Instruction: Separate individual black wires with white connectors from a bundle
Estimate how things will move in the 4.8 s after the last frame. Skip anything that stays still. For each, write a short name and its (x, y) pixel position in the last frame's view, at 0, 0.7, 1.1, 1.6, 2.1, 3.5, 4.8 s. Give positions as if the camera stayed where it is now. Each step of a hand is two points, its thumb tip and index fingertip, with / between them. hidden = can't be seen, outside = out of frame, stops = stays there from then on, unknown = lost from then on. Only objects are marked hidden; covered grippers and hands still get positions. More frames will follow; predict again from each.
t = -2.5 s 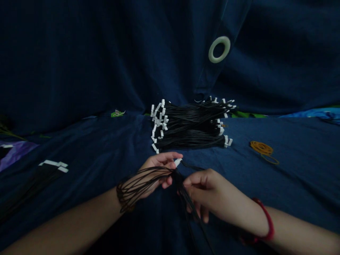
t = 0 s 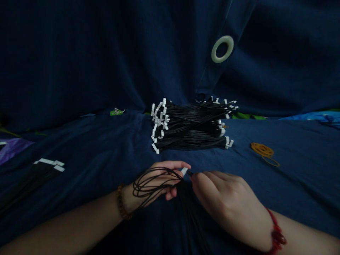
black wire bundle with white connectors: (174, 178) (171, 175) (172, 174) (173, 172) (172, 172) (171, 177) (173, 171)
left hand: (182, 174)/(190, 168) (179, 166)/(183, 159) (182, 170)/(186, 161) (177, 170)/(181, 158) (179, 171)/(182, 158) (182, 168)/(185, 162) (177, 168)/(180, 157)
right hand: (196, 185)/(200, 197) (198, 192)/(197, 206) (194, 183)/(194, 198) (237, 129)/(229, 133) (199, 182)/(202, 187) (200, 177)/(206, 188) unknown

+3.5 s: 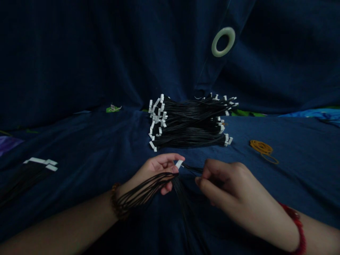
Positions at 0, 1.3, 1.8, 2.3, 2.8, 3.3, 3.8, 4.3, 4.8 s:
black wire bundle with white connectors: (169, 176) (171, 170) (172, 169) (167, 167) (166, 171) (170, 179) (169, 171) stops
left hand: (180, 167)/(184, 160) (175, 167)/(178, 155) (176, 168)/(177, 155) (174, 166)/(176, 153) (177, 169)/(179, 152) (179, 167)/(183, 157) (175, 167)/(179, 154) stops

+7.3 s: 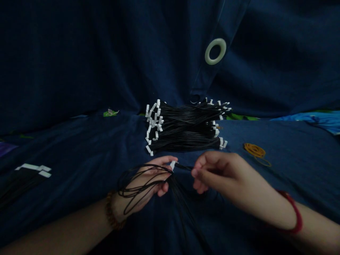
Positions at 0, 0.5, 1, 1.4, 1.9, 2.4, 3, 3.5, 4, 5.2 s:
black wire bundle with white connectors: (166, 176) (167, 176) (167, 178) (167, 181) (169, 181) (171, 183) (166, 172) (166, 177) stops
right hand: (196, 168)/(197, 174) (195, 178)/(193, 183) (193, 177)/(191, 183) (194, 180)/(191, 182) (190, 177)/(187, 179) (189, 178)/(186, 181) (211, 205)/(210, 220) (187, 192)/(186, 206) (177, 191)/(168, 197) (209, 162)/(202, 166)

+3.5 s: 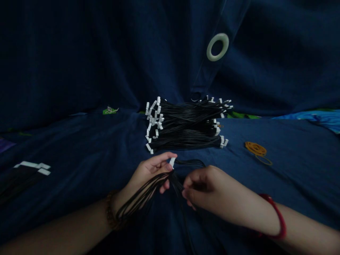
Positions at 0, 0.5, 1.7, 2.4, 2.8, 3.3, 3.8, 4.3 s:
black wire bundle with white connectors: (166, 175) (165, 174) (166, 174) (166, 175) (166, 175) (166, 176) (169, 184) (167, 172)
left hand: (175, 169)/(177, 157) (171, 169)/(175, 154) (173, 168)/(176, 157) (174, 174)/(176, 158) (173, 173)/(175, 158) (174, 172)/(175, 158) (179, 173)/(183, 165) (170, 169)/(172, 155)
right hand: (187, 191)/(187, 204) (178, 189)/(168, 195) (211, 161)/(203, 165) (202, 182)/(200, 185) (198, 184)/(200, 191) (197, 184)/(197, 191) (192, 184)/(192, 191) (217, 205)/(218, 221)

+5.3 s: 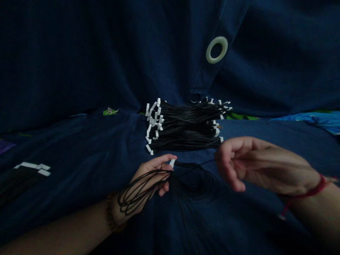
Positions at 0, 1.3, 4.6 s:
right hand: (224, 162)/(216, 166) (199, 182)/(196, 185) (190, 192)/(189, 204)

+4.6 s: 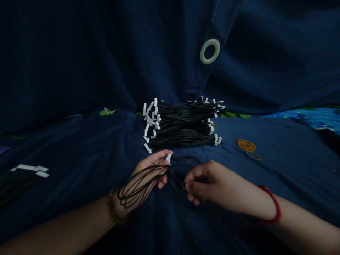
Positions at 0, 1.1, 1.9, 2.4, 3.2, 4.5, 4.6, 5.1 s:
black wire bundle with white connectors: (164, 170) (162, 173) (165, 171) (162, 173) (163, 172) (166, 180) (166, 174) (166, 174)
right hand: (187, 185)/(186, 196) (185, 177)/(182, 187) (200, 173)/(202, 179) (195, 181)/(195, 184) (195, 184)/(194, 188) (191, 185)/(183, 181) unknown

